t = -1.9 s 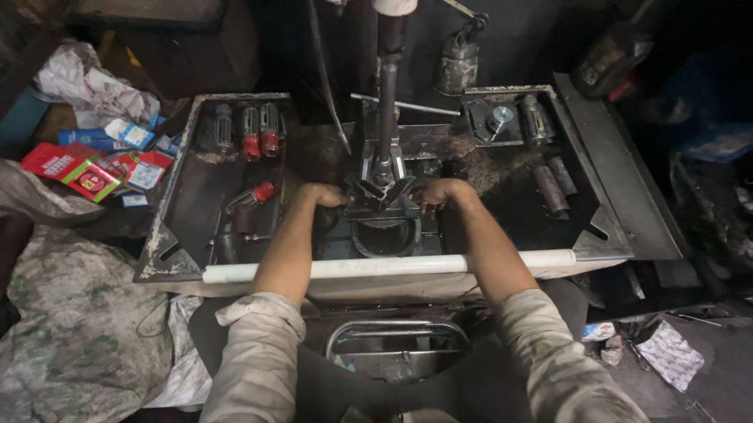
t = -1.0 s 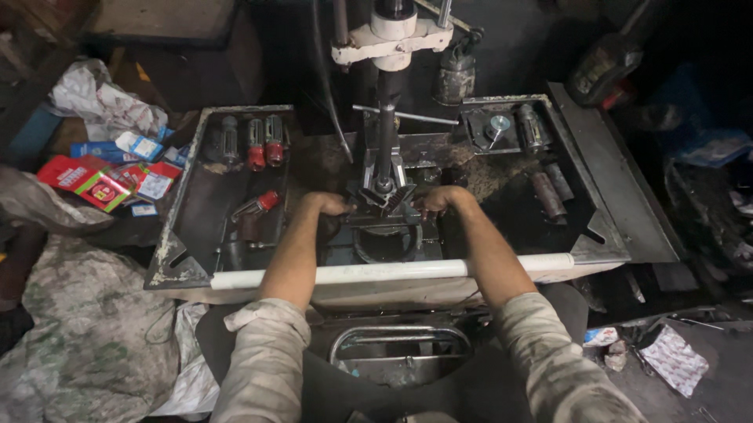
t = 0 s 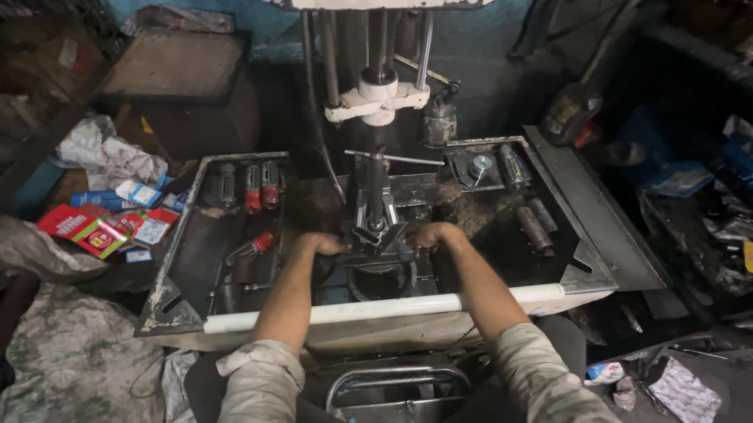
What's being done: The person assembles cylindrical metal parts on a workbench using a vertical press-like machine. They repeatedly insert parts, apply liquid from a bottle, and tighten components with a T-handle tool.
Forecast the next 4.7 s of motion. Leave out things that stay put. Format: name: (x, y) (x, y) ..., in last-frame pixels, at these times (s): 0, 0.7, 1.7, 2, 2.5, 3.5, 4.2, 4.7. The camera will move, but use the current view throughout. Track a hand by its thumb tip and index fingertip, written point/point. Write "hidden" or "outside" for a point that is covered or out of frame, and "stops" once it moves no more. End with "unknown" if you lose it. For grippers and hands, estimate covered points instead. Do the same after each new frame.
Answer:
left hand: (364, 250)/(354, 250) (359, 247)/(352, 247) (347, 246)/(336, 244) (346, 246)/(335, 242) (350, 252)/(340, 251) (354, 251)/(341, 247) (339, 192)/(352, 196) (333, 183)/(361, 186)
right hand: (396, 247)/(393, 240) (394, 246)/(388, 238) (383, 243)/(382, 239) (382, 242)/(383, 237) (385, 248)/(384, 246) (390, 249)/(389, 242) (398, 186)/(379, 198) (404, 177)/(374, 188)

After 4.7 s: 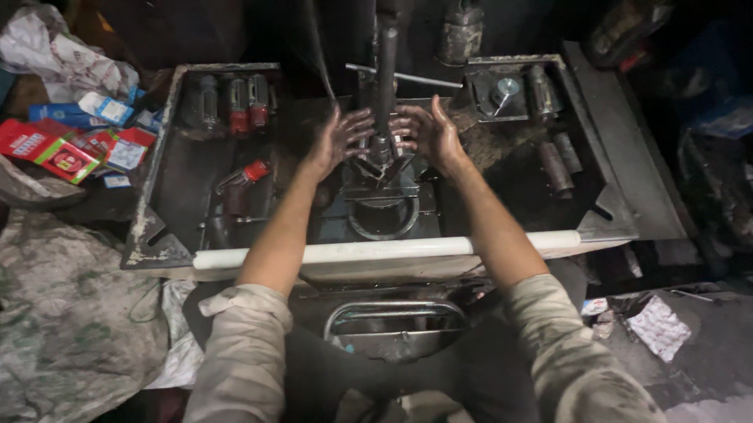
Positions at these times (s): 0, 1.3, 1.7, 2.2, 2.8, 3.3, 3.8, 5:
left hand: (336, 99)/(376, 106) (357, 79)/(390, 101) (383, 96)/(391, 111) (373, 86)/(389, 98) (372, 85)/(387, 97) (371, 86)/(388, 99) (372, 87)/(389, 99) (361, 90)/(382, 65)
right hand: (439, 93)/(392, 109) (469, 88)/(417, 99) (459, 92)/(415, 104) (459, 87)/(415, 98) (457, 89)/(414, 98) (461, 88)/(413, 100) (461, 89)/(415, 99) (457, 95)/(422, 82)

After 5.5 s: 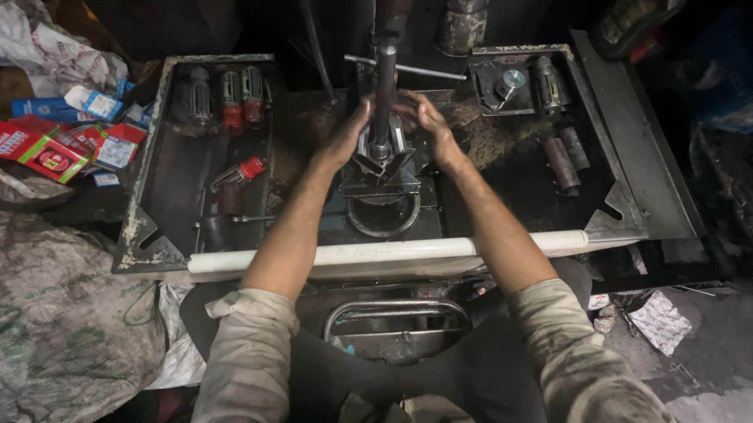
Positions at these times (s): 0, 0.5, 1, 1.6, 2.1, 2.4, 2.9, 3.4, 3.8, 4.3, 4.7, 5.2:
dark plastic oil bottle: (214, 234) (214, 234) (214, 234) (214, 234) (214, 234) (214, 234) (214, 234) (214, 234) (214, 234) (207, 220) (246, 134) (246, 86)
pointed bottle nozzle cap: hidden hidden hidden hidden hidden hidden hidden hidden hidden hidden (288, 137) (285, 85)
left hand: (364, 100)/(398, 92) (363, 104)/(383, 95) (365, 100)/(377, 75) (381, 122)/(377, 114) (370, 114)/(382, 81) (373, 111)/(382, 86) (388, 124)/(386, 121) (378, 116)/(386, 79) (387, 119)/(385, 92) (252, 220)/(225, 210) (239, 131)/(224, 106) (219, 97)/(219, 93)
right hand: (423, 105)/(404, 93) (419, 108)/(397, 105) (425, 108)/(402, 83) (407, 115)/(402, 110) (423, 107)/(400, 91) (421, 105)/(400, 93) (406, 112)/(390, 111) (423, 111)/(404, 84) (421, 95)/(395, 100) (398, 128)/(400, 106) (400, 126)/(402, 103) (401, 119)/(405, 97)

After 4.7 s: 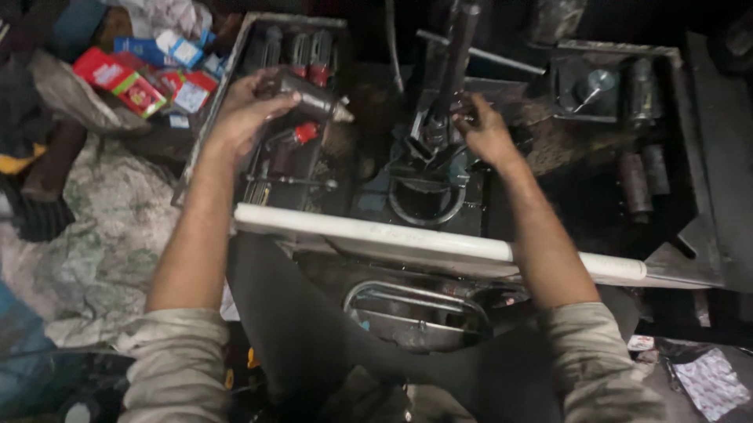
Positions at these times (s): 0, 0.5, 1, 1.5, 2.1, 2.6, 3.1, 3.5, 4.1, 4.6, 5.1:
dark plastic oil bottle: (300, 103) (308, 56) (296, 53) (259, 104) (262, 105) hidden hidden hidden hidden hidden hidden
pointed bottle nozzle cap: (341, 113) (348, 60) (261, 17) (251, 83) (253, 94) (254, 102) stops
left hand: (296, 99)/(287, 73) (283, 63)/(285, 59) (294, 74)/(290, 52) (282, 96)/(228, 81) (284, 103)/(246, 84) (398, 106)/(385, 94) (389, 132)/(370, 134) (389, 132)/(386, 136) (423, 134)/(414, 128) (422, 122)/(408, 114) (378, 95)/(380, 81)
right hand: (456, 119)/(463, 95) (458, 112)/(467, 89) (462, 113)/(467, 92) (458, 118)/(463, 101) (461, 126)/(467, 110) (460, 128)/(468, 109) (485, 196)/(489, 194) (394, 235)/(377, 219) (389, 222)/(377, 208) (431, 229)/(420, 215) (497, 188)/(483, 177)

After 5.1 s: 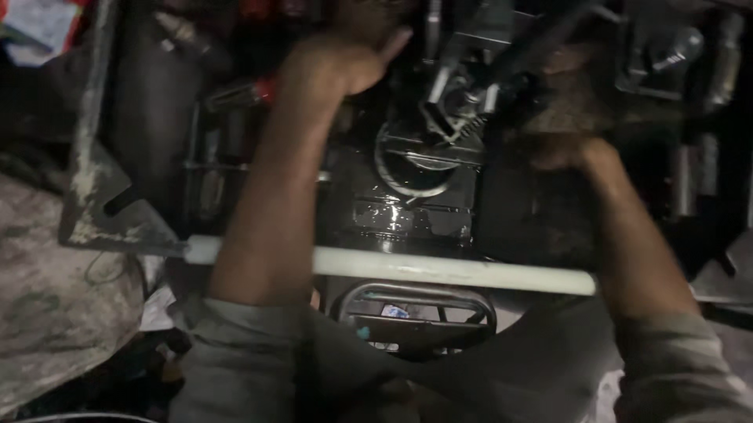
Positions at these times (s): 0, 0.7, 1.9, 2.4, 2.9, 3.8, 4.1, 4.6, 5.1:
left hand: (395, 38)/(393, 7) (369, 92)/(338, 120) (393, 92)/(355, 91) (431, 74)/(409, 73) (431, 78)/(411, 66) (428, 82)/(415, 51) (432, 81)/(420, 43) (429, 92)/(419, 46) (408, 140)/(413, 92)
right hand: (517, 166)/(498, 146) (546, 128)/(544, 117) (530, 162)/(524, 156) (468, 155)/(464, 149) (447, 143)/(443, 136) (459, 132)/(457, 124) (457, 135)/(455, 126) (473, 126)/(472, 114) (548, 167)/(546, 152)

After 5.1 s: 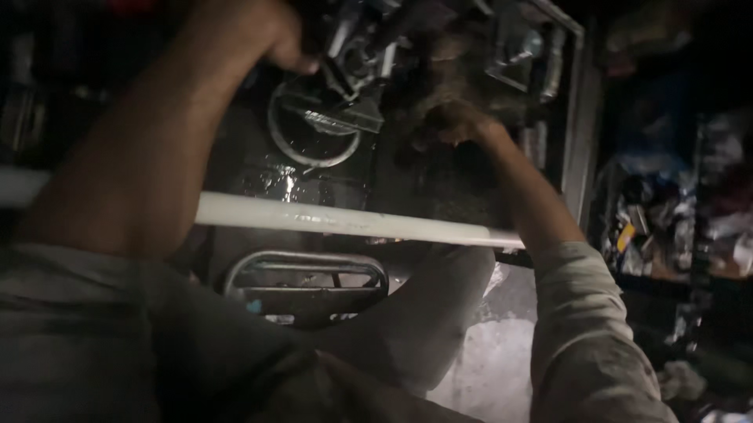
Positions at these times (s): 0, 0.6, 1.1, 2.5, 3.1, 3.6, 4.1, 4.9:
dark plastic oil bottle: hidden outside outside outside outside (405, 80) (377, 101) (358, 85)
left hand: (296, 84)/(301, 34) (393, 12)/outside outside outside outside (387, 106)/(417, 56) (395, 121)/(380, 109) (365, 124)/(362, 85)
right hand: (426, 139)/(425, 125) (373, 59)/(376, 36) (394, 108)/(394, 94) (385, 116)/(380, 104) (387, 108)/(384, 100) (404, 56)/(388, 76) (394, 58)/(383, 64) (394, 79)/(378, 64)

